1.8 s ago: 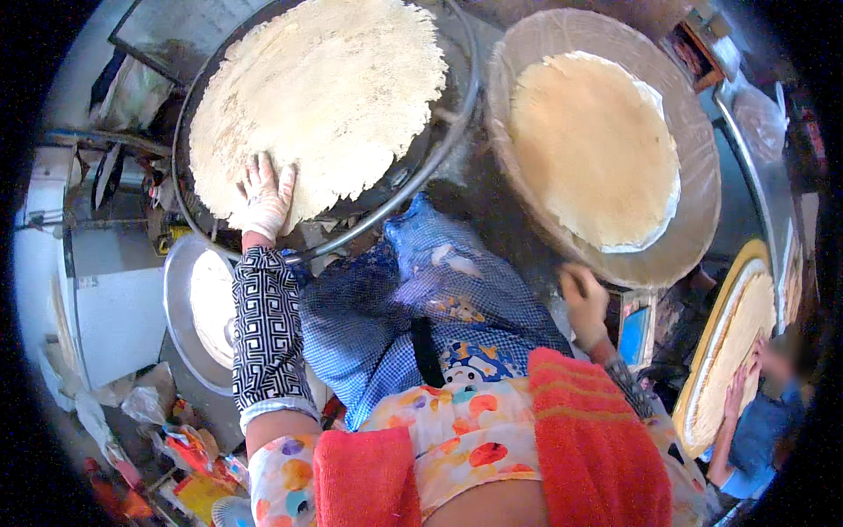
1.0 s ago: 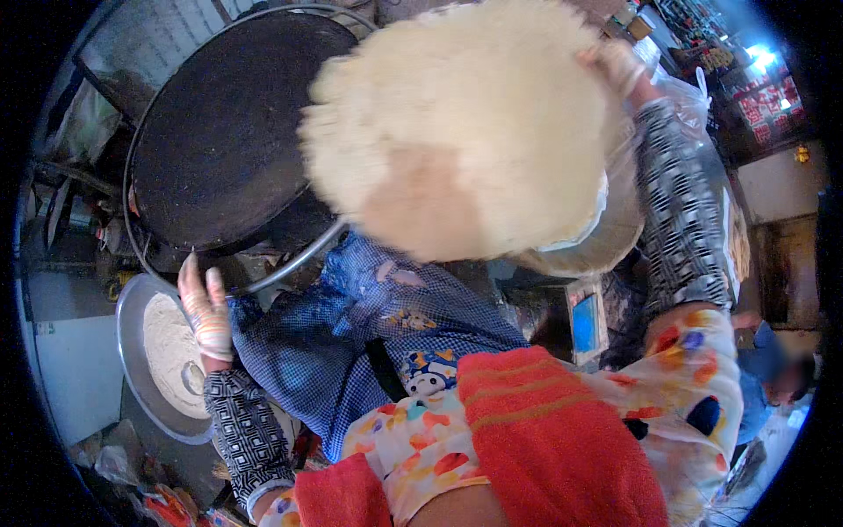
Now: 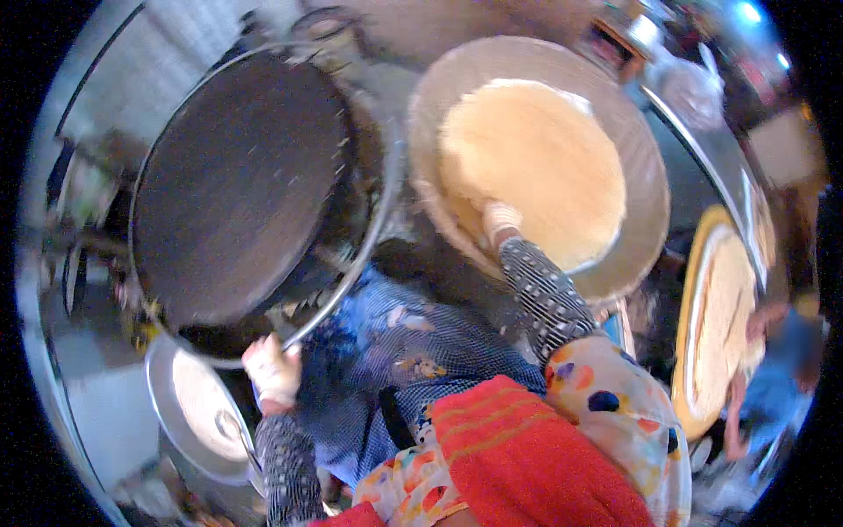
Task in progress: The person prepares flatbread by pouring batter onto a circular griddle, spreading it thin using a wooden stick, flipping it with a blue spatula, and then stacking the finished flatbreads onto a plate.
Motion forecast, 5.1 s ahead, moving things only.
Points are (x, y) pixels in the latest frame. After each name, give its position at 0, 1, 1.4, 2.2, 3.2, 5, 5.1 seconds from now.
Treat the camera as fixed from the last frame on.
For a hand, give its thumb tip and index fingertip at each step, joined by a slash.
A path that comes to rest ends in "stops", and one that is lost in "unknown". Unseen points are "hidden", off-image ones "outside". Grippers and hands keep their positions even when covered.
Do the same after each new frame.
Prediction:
large thin cooked flatbread: (532, 171) (549, 200) stops
round black griddle with metal ring: (244, 184) (257, 161) stops
long flat wooden spreading stick: hidden (288, 469) (244, 360) (249, 328) (264, 300) (352, 172) (340, 183)
metal ladle with blue handle: (240, 441) (240, 441) (231, 434) (193, 367) (247, 436) (162, 348) (172, 362)
left hand: (296, 348)/(279, 346) outside/(301, 519) (244, 444)/(252, 437) (216, 394)/(202, 388) (255, 447)/(263, 452) (227, 387)/(201, 381) (230, 394)/(206, 390)
right hand: (485, 208)/(486, 211) (291, 458)/(285, 447) (389, 430)/(384, 412) (327, 403)/(335, 405) (335, 375)/(338, 368) (409, 241)/(416, 243) (410, 241)/(420, 245)

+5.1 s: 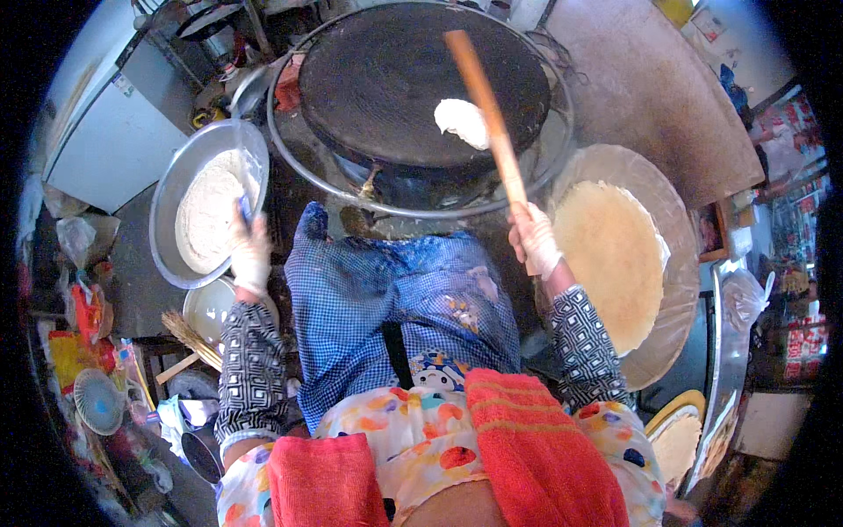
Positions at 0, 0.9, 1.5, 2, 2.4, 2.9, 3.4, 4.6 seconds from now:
round black griddle with metal ring: (424, 83) (424, 83) (412, 96) (424, 89) (421, 83) (419, 91) (432, 100) (422, 94)
long flat wooden spreading stick: (497, 138) (476, 131) (458, 114) (493, 110) (468, 118) (488, 112) (491, 102) (494, 106)
metal ladle with blue handle: (240, 152) (229, 256) stops
left hand: (266, 215)/(247, 196) (378, 223)/(372, 198) (416, 231)/(414, 204) (416, 231)/(405, 202) (404, 230)/(388, 199) (362, 210)/(353, 189) (397, 220)/(394, 194) (406, 222)/(392, 194)
right hand: (512, 208)/(513, 218) (492, 187)/(503, 192) (503, 172)/(518, 175) (521, 164)/(534, 169) (527, 172)/(540, 173) (531, 172)/(541, 172) (529, 164)/(542, 167) (526, 163)/(539, 164)

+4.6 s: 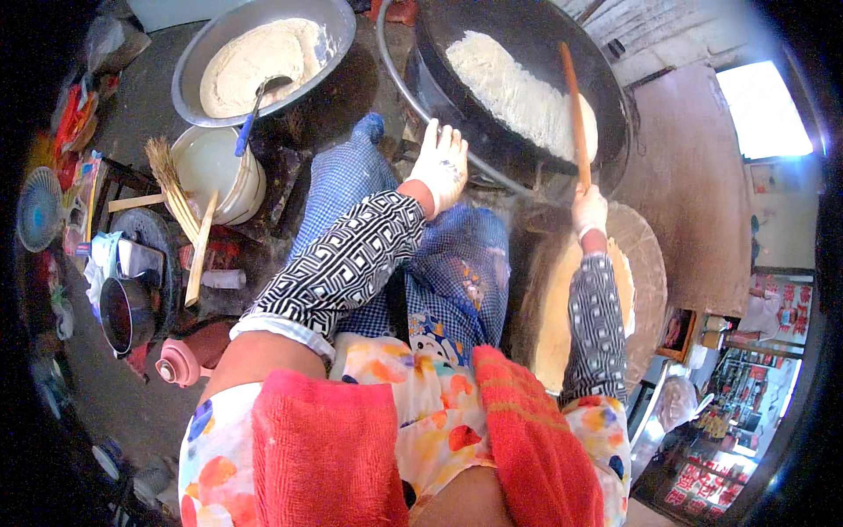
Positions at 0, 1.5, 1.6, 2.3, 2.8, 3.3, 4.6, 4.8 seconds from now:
round black griddle with metal ring: (520, 76) (557, 96) (558, 103) (547, 72) (559, 88) (550, 77) (547, 83) (558, 92)
long flat wooden spreading stick: (578, 125) (571, 136) (582, 145) (543, 112) (585, 134) (571, 134) (588, 130) (588, 143)
left hand: (458, 170)/(460, 138) (423, 155)/(433, 123) (418, 147)/(427, 116) (424, 158)/(434, 122) (410, 134)/(417, 104) (453, 179)/(459, 144) (409, 118)/(413, 90) (425, 146)/(434, 115)
right hand: (576, 186)/(584, 194) (566, 189)/(566, 194) (569, 188)/(567, 193) (561, 186)/(562, 192) (574, 189)/(572, 197) stops

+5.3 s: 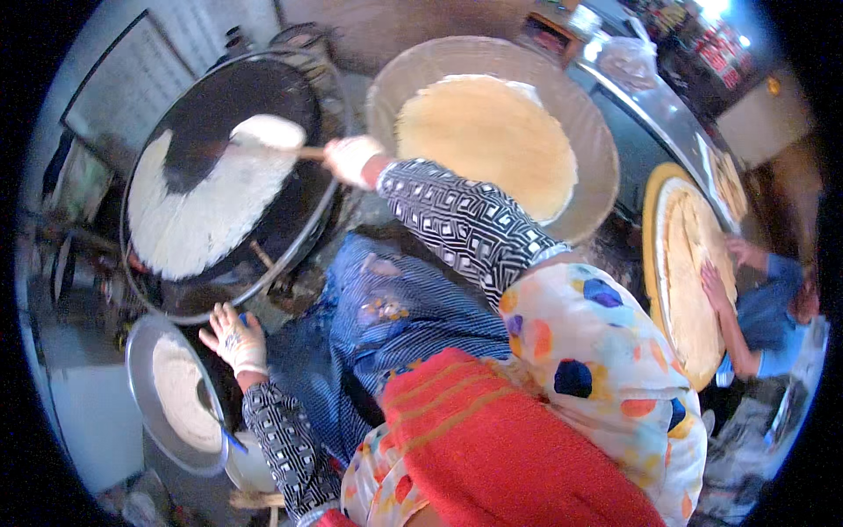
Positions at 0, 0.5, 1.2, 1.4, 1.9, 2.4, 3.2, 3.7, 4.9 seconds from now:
round black griddle with metal ring: (224, 169) (224, 168) (211, 177) (207, 180) (214, 191) (208, 188) (214, 179) (213, 187) (220, 181)
long flat wooden spreading stick: (270, 150) (278, 136) (275, 162) (270, 141) (288, 127) (285, 137) (276, 134) (309, 120) (292, 122)
left hand: (248, 315)/(226, 304) (235, 318)/(217, 311) (290, 296)/(258, 282) (282, 300)/(253, 286) (259, 301)/(235, 293) (276, 289)/(250, 279) (265, 307)/(238, 295) (238, 289)/(226, 291) (249, 301)/(229, 293)
right hand: (333, 158)/(342, 155) (342, 154)/(353, 148) (351, 158)/(362, 149) (348, 153)/(358, 143) (349, 140)/(362, 132) (351, 143)/(363, 136) (348, 143)/(359, 135) (381, 137)/(389, 131) (355, 136)/(366, 129)

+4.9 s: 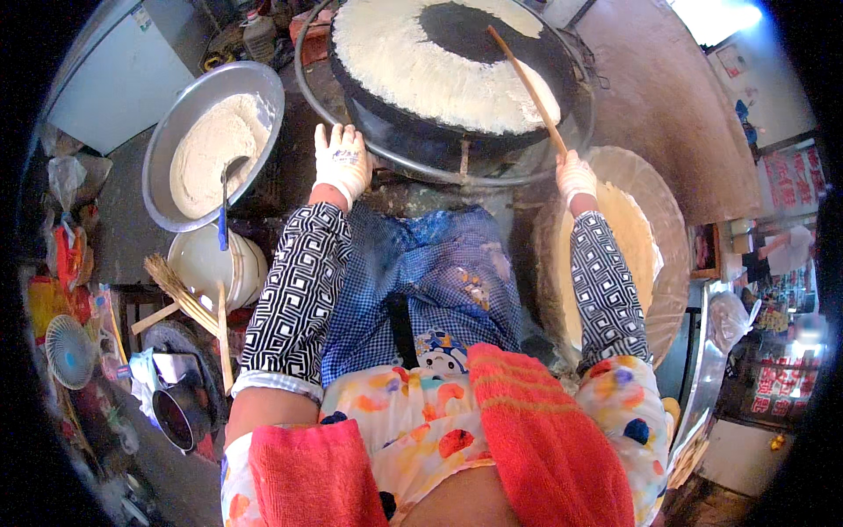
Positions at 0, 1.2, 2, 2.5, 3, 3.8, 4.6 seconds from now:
long flat wooden spreading stick: (531, 95) (529, 97) (484, 105) (517, 89) (531, 98) (487, 97) (494, 155)
left hand: (363, 157)/(353, 133) (390, 183)/(386, 150) (405, 184)/(398, 151) (395, 188)/(392, 152) (370, 164)/(359, 136) (401, 185)/(393, 153) (343, 149)/(336, 123)
right hand: (556, 155)/(564, 160) (549, 157)/(558, 161) (539, 161)/(547, 165) (539, 153)/(550, 156) (550, 148)/(561, 154) (533, 160)/(544, 164) (547, 239)/(558, 236)

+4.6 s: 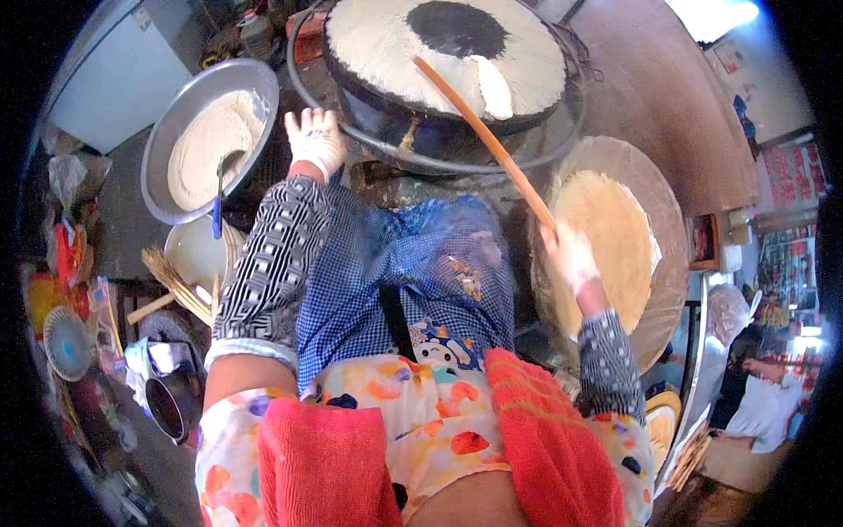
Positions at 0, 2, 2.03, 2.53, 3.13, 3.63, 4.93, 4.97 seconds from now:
round black griddle with metal ring: (448, 55) (439, 65) (438, 63) (439, 59) (437, 50) (445, 53) (445, 38) (447, 39)
long flat wooden spreading stick: (490, 145) (507, 91) (494, 91) (504, 80) (510, 76) (522, 78) (501, 66) (504, 67)
left hand: (341, 138)/(334, 113) (368, 167)/(364, 137) (366, 167)/(360, 137) (330, 140)/(325, 118) (397, 182)/(387, 148) (345, 147)/(339, 120) (297, 119)/(296, 98) (295, 118)/(293, 97)
right hand: (544, 230)/(555, 227) (535, 142)/(548, 146) (533, 142)/(545, 146) (539, 142)/(551, 146) (546, 140)/(557, 144) (558, 138)/(568, 148) (524, 120)/(532, 128) (521, 118)/(529, 126)

